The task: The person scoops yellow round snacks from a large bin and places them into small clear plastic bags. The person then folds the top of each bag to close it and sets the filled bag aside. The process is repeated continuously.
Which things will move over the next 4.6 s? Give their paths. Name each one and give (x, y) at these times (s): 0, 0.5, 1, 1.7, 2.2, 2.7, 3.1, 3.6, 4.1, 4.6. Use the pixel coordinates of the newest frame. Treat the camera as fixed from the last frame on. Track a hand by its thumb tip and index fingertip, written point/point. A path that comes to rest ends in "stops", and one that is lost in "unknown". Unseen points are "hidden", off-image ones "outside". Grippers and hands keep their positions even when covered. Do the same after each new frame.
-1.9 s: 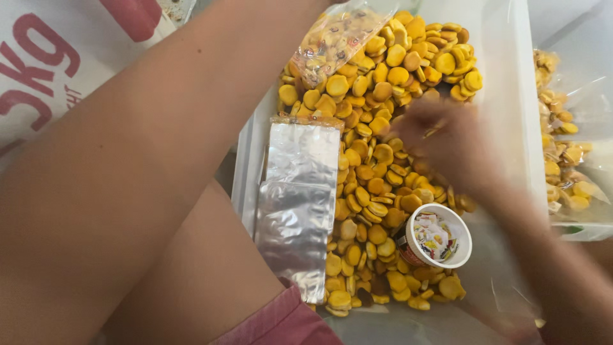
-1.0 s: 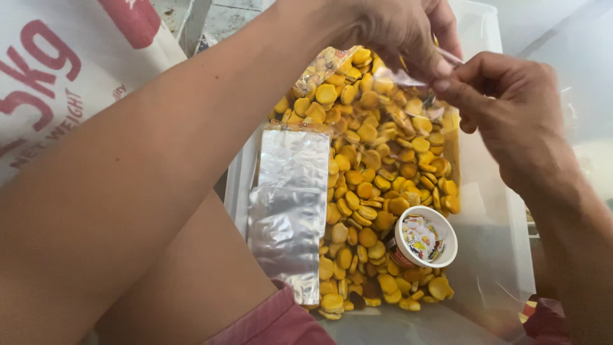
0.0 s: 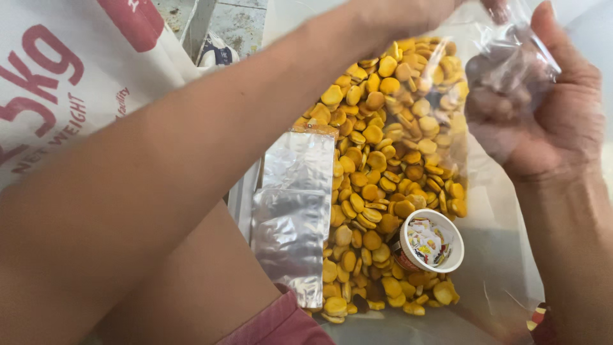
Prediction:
small clear plastic bag: (484, 77) (422, 55) (436, 75) (431, 80) (429, 75) (425, 105) (421, 132) (389, 61) (382, 51) (379, 84)
handful of yellow round snacks: hidden hidden hidden (429, 188) (398, 178) (508, 123) hidden hidden hidden hidden
handful of yellow round snacks: hidden hidden hidden hidden hidden hidden hidden (444, 71) (414, 78) (464, 130)
left hand: (510, 9)/(461, 62) (421, 19)/(407, 36) (413, 44)/(411, 50) (408, 43)/(417, 49) (420, 36)/(429, 36) (460, 91)/(466, 75) (445, 105)/(453, 103) (413, 17)/(413, 18) outside/(397, 6) (380, 43)/(379, 45)
right hand: (550, 18)/(532, 46) (413, 190)/(431, 173) (397, 205)/(399, 195) (416, 160)/(414, 168) (394, 168)/(392, 177) (524, 105)/(474, 108) (543, 81)/(465, 124) (429, 78)/(438, 62) (403, 73)/(416, 67) (498, 99)/(446, 96)

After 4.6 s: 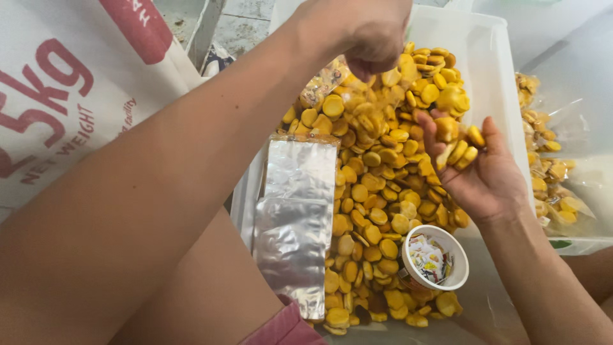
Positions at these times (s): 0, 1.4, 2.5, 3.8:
small clear plastic bag: (372, 101) (399, 133) (388, 123) (393, 134)
handful of yellow round snacks: (456, 146) (453, 124) hidden hidden
left hand: (372, 61)/(371, 63) (415, 111)/(434, 99) (400, 97)/(417, 92) (399, 106)/(415, 106)
right hand: (488, 117)/(437, 113) (509, 87)/(430, 121) (414, 250)/(415, 244) (431, 229)/(436, 224)

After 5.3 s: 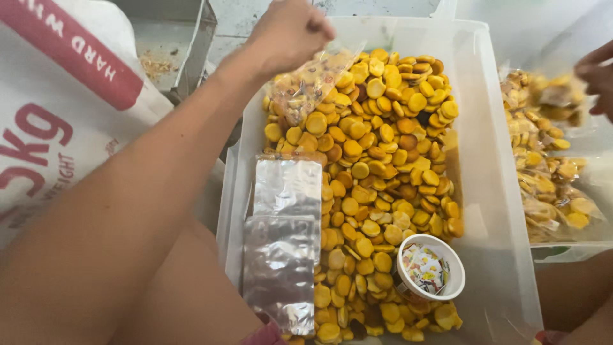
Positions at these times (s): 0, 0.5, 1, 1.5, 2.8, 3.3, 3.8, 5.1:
small clear plastic bag: (557, 96) (547, 126) (547, 126) (547, 126) hidden hidden hidden hidden
small clear plastic bag: hidden hidden (296, 211) (319, 219) (375, 301) (366, 307) (356, 246) (354, 236)
left hand: (326, 45)/(329, 40) (317, 158)/(290, 116) (291, 193)/(275, 173) (305, 183)/(297, 180) (382, 263)/(378, 269) (333, 223)/(347, 256) (330, 220)/(325, 238) (333, 228)/(340, 215)
right hand: (560, 72)/(566, 67) (423, 210)/(411, 187) (438, 208)/(431, 190) (423, 196)/(416, 182) (404, 264)/(399, 266) (402, 274)/(383, 282) (395, 213)/(396, 207) (438, 157)/(406, 158)

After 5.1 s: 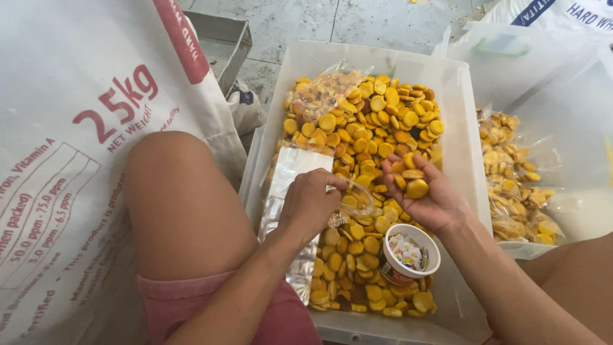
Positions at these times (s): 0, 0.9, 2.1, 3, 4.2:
small clear plastic bag: (351, 203) (357, 208) (361, 196) (362, 195) (362, 202)
handful of yellow round snacks: (410, 176) (373, 208) hidden hidden hidden
handful of yellow round snacks: hidden hidden (415, 172) hidden (390, 208)
left hand: (336, 193)/(342, 185) (354, 211)/(366, 185) (349, 202)/(355, 175) (350, 202)/(357, 174) (361, 212)/(373, 184)
right hand: (420, 155)/(396, 155) (391, 175)/(367, 183) (404, 167)/(409, 158) (379, 193)/(391, 178) (395, 185)/(376, 189)

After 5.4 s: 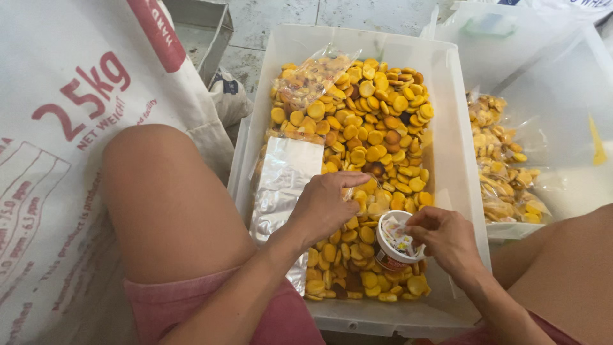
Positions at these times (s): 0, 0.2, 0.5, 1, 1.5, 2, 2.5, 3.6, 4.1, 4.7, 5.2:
small clear plastic bag: (372, 201) (369, 201) (369, 201) (375, 202) (386, 191) (475, 168) (524, 82) (502, 126) hidden hidden hidden
small clear plastic bag: hidden hidden hidden hidden hidden (296, 190) (296, 190) (288, 190) (324, 162) (385, 149) (364, 166)
left hand: (353, 204)/(367, 176) (351, 204)/(365, 176) (351, 204)/(364, 176) (354, 205)/(369, 179) (367, 178)/(381, 153) (328, 105)/(347, 94) (300, 122)/(318, 111) (281, 190)/(282, 185) (306, 149)/(307, 146) (378, 97)/(363, 130) (364, 112)/(334, 151)
right hand: (410, 230)/(408, 228) (413, 231)/(409, 227) (414, 236)/(413, 233) (391, 187)/(384, 182) (402, 184)/(399, 172) (525, 130)/(523, 131) (518, 91)/(516, 98) (409, 190)/(404, 188) (391, 183)/(389, 172) (426, 111)/(424, 128) (391, 131)/(388, 142)

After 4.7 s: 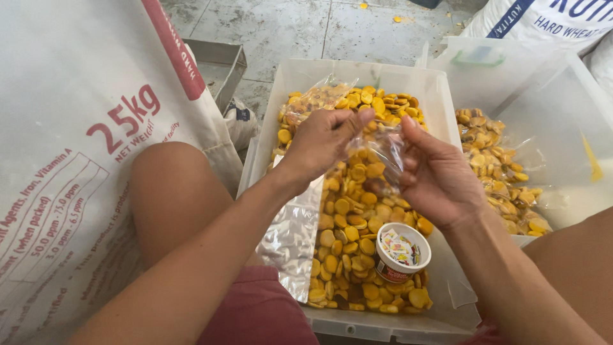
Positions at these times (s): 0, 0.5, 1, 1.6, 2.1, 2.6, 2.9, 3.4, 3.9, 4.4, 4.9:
small clear plastic bag: (374, 158) (359, 176) (337, 139) (338, 149) (339, 143) (341, 141) (344, 157) (362, 184) (336, 140) (342, 158) (346, 161)
handful of yellow round snacks: hidden hidden hidden (341, 202) (375, 192) (362, 196) (354, 198) (358, 180) hidden hidden hidden
handful of yellow round snacks: hidden hidden hidden hidden hidden hidden hidden hidden hidden (330, 223) (356, 221)
left hand: (367, 115)/(356, 144) (357, 128)/(332, 163) (308, 132)/(314, 129) (315, 142)/(321, 138) (317, 138)/(323, 131) (314, 138)/(321, 129) (323, 152)/(331, 144) (354, 189)/(368, 168) (320, 142)/(325, 121) (330, 153)/(338, 132) (331, 159)/(342, 139)
right hand: (405, 124)/(405, 138) (380, 144)/(378, 154) (334, 222)/(340, 190) (334, 213)/(342, 197) (384, 169)/(363, 179) (335, 225)/(333, 211) (351, 190)/(349, 187) (388, 159)/(368, 174) (321, 208)/(338, 185) (323, 225)/(331, 216) (367, 197)/(345, 203)

